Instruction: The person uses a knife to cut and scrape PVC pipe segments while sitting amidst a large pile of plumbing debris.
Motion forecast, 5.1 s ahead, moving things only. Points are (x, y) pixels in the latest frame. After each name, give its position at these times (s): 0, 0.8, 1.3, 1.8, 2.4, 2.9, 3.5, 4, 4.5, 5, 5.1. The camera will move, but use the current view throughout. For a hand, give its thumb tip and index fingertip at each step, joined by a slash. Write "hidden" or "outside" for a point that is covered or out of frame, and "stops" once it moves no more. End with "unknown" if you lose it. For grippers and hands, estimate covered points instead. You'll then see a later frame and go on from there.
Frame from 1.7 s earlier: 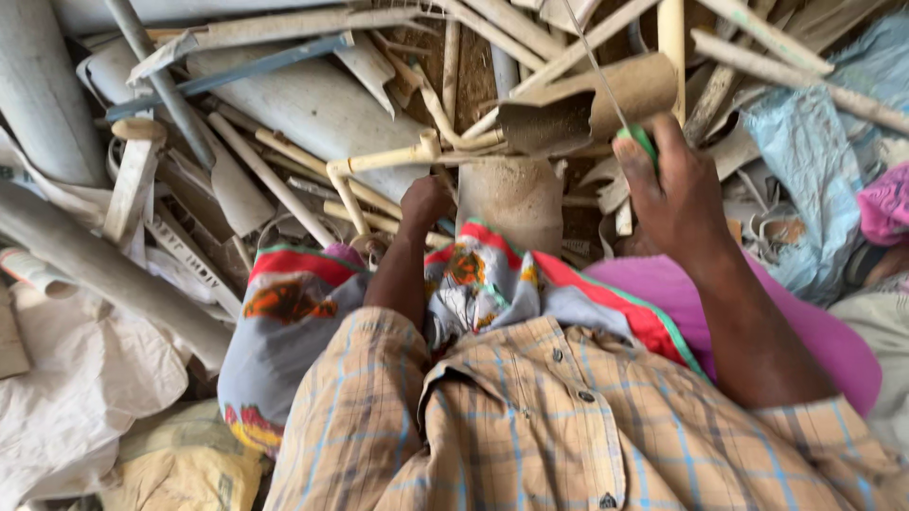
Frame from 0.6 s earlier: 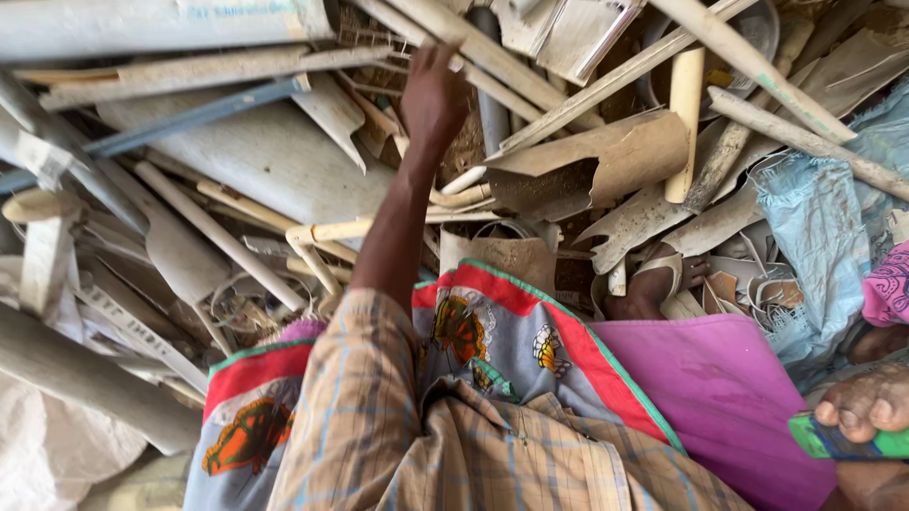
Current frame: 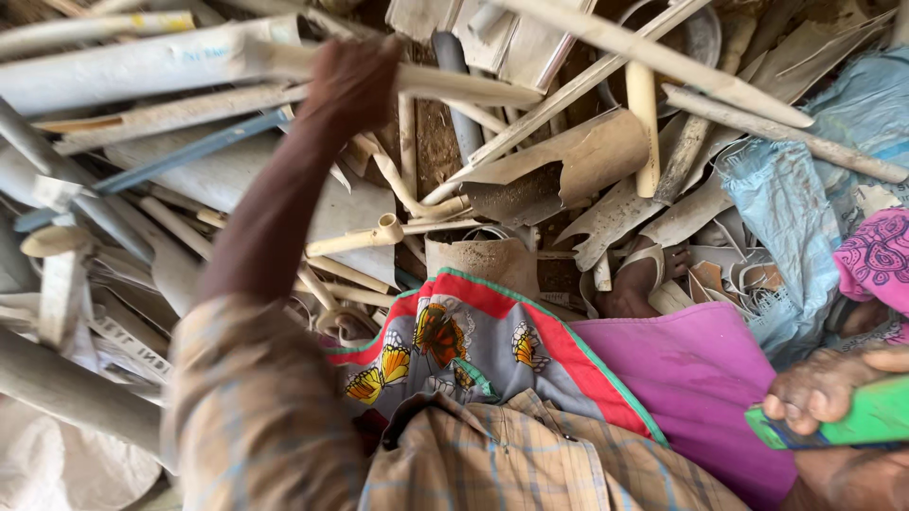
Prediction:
green-handled knife: (859, 414) (594, 248) (564, 311) (598, 307) (640, 303) (737, 215) (576, 306) outside outside outside outside
long cream pipe with end fitting: (391, 77) (547, 336) (521, 422) (507, 379) (549, 391) (583, 426) (187, 159) hidden hidden hidden hidden
wide broken brown pipe piece: (560, 170) (560, 170) (560, 170) (560, 170) (560, 170) (560, 170) (560, 170) (560, 170) (572, 144) (692, 396) (692, 396)
left hand: (384, 84)/(383, 61) (461, 335)/(512, 297) (476, 414)/(475, 326) (481, 402)/(448, 312) (490, 458)/(497, 366) (496, 450)/(490, 372) (167, 121)/(147, 99) (496, 179)/(494, 146) (522, 87)/(517, 92) (372, 146)/(382, 161) (418, 179)/(416, 184)
right hand: outside/(840, 415) (633, 318)/(647, 296) (553, 340)/(592, 301) (615, 292)/(648, 249) (641, 323)/(663, 288) (702, 272)/(721, 248) (592, 364)/(622, 331) outside outside/(896, 446) outside outside/(884, 425)

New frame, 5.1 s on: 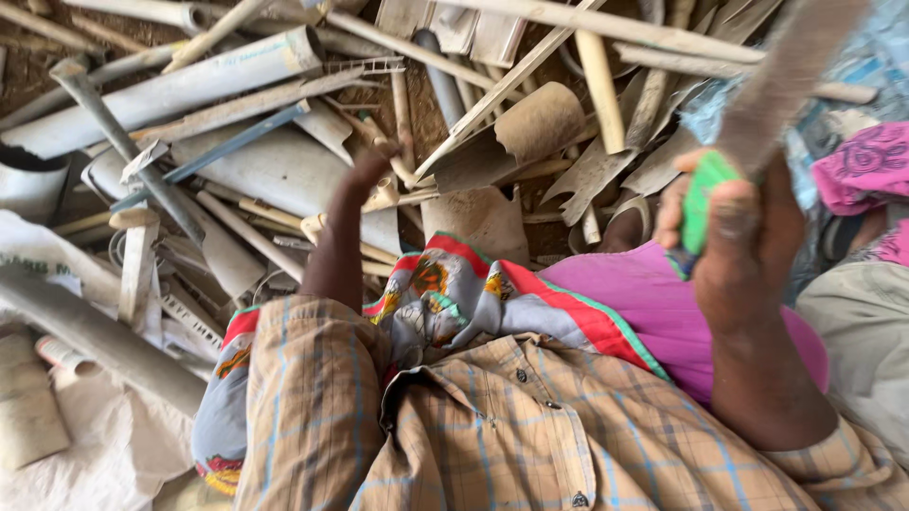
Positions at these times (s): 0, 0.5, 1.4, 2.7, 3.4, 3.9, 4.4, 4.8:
green-handled knife: (756, 121) (714, 104) (623, 117) (488, 190) (478, 141) (504, 213) (469, 191) (532, 88)
wide broken brown pipe piece: (508, 139) (508, 139) (548, 91) hidden outside outside hidden hidden
left hand: (403, 141)/(407, 153) (500, 178)/(487, 178) (497, 176)/(484, 154) (362, 214)/(386, 189) (389, 202)/(419, 184) (388, 193)/(417, 176) (390, 208)/(411, 191) (401, 215)/(413, 199)
right hand: (727, 200)/(692, 175) (689, 189)/(662, 175) (632, 202)/(611, 194) (488, 208)/(507, 184) (507, 199)/(532, 180) (515, 236)/(524, 219) (505, 215)/(528, 194) (549, 160)/(573, 156)

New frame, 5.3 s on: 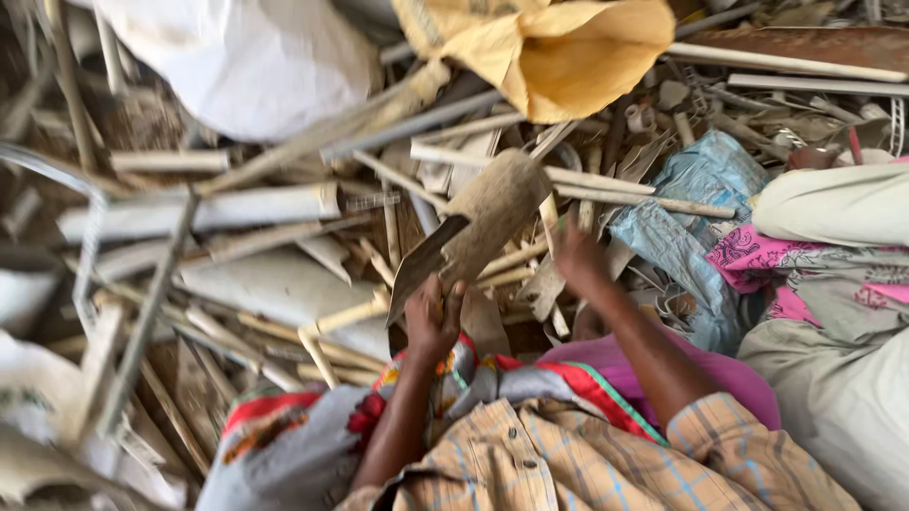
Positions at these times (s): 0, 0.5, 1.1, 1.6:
green-handled knife: (557, 216) (514, 256) (498, 269) (519, 226)
wide broken brown pipe piece: (477, 227) (472, 245) (475, 230) (459, 222)
left hand: (460, 284)/(447, 286) (451, 289)/(438, 297) (433, 275)/(430, 264) (415, 276)/(408, 279)
right hand: (545, 245)/(548, 241) (503, 271)/(517, 269) (501, 282)/(511, 272) (516, 245)/(526, 246)

